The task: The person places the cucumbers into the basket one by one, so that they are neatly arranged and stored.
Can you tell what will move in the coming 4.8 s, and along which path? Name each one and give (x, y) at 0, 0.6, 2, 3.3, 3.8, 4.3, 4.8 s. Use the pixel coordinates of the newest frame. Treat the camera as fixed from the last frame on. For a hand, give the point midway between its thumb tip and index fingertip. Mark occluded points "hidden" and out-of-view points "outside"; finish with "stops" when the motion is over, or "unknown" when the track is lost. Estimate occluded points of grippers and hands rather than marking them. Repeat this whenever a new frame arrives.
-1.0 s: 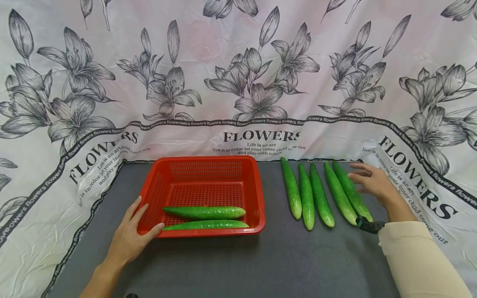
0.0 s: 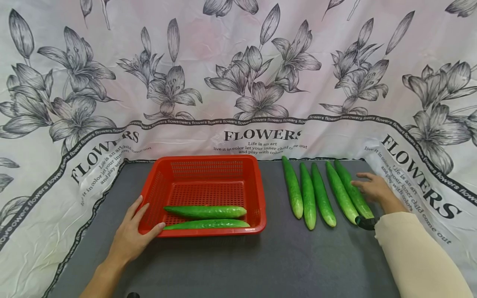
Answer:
green cucumber: (354, 191) (352, 190) (357, 185) (341, 179) (324, 174) (301, 170) (270, 164)
right hand: (355, 177) (353, 179) (357, 178) (341, 173) (325, 170) (303, 167) (275, 162)

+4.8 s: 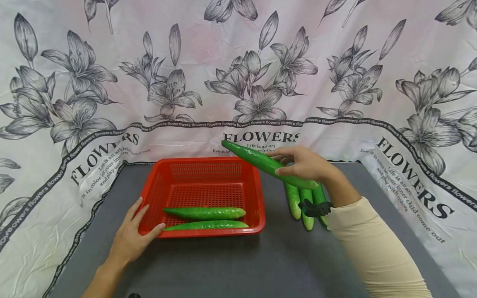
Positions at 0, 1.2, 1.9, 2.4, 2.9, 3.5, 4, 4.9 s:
green cucumber: (269, 165) (210, 173) (207, 187) (207, 196) (206, 201) stops
right hand: (274, 163) (218, 173) (211, 186) (212, 194) (214, 196) (211, 190) (221, 180) (250, 179)

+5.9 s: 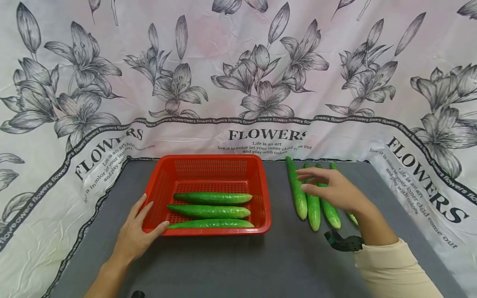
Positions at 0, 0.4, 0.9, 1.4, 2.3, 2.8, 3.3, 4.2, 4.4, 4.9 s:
green cucumber: (346, 197) (346, 197) (346, 197) (346, 197) (346, 197) (346, 197) (347, 194) (350, 192) (352, 192) (355, 189)
right hand: (301, 179) (320, 175) (337, 170) (344, 169) (347, 175) (346, 181) (345, 184) (348, 184) (349, 183) (350, 180)

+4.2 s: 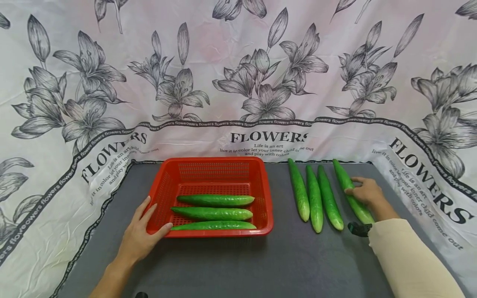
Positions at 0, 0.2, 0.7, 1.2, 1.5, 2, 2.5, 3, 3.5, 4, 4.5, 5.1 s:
green cucumber: (351, 193) (353, 192) (355, 189) (352, 183) (344, 176) (328, 168) (310, 163) (278, 159) (241, 161) (219, 166) (212, 173) (212, 184)
right hand: (350, 185) (351, 184) (352, 181) (349, 176) (341, 170) (326, 165) (309, 159) (282, 159) (247, 161) (224, 165) (217, 172) (216, 184)

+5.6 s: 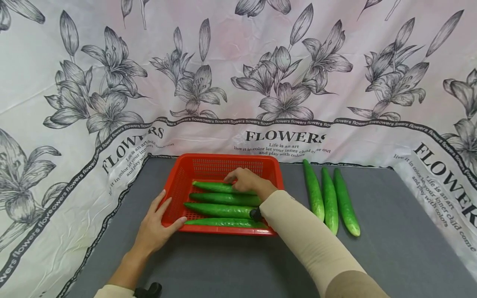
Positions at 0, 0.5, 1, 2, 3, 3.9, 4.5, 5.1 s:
green cucumber: (344, 202) (344, 202) (344, 202) (344, 202) (344, 202) (344, 202) (344, 202) (356, 204)
right hand: (233, 185) (229, 180) (236, 173) (276, 184) (336, 179) (348, 181) (347, 187) (347, 190)

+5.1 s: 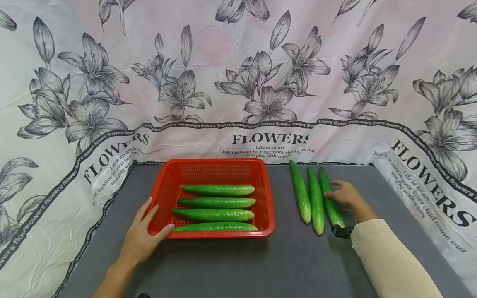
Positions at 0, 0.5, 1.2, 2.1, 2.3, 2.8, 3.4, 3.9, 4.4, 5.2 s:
green cucumber: (330, 200) (333, 201) (341, 196) (328, 181) (320, 177) (293, 168) (243, 156) (217, 157) (214, 164) (214, 173)
right hand: (332, 188) (334, 192) (340, 186) (328, 171) (320, 168) (296, 161) (253, 155) (226, 156) (221, 163) (220, 173)

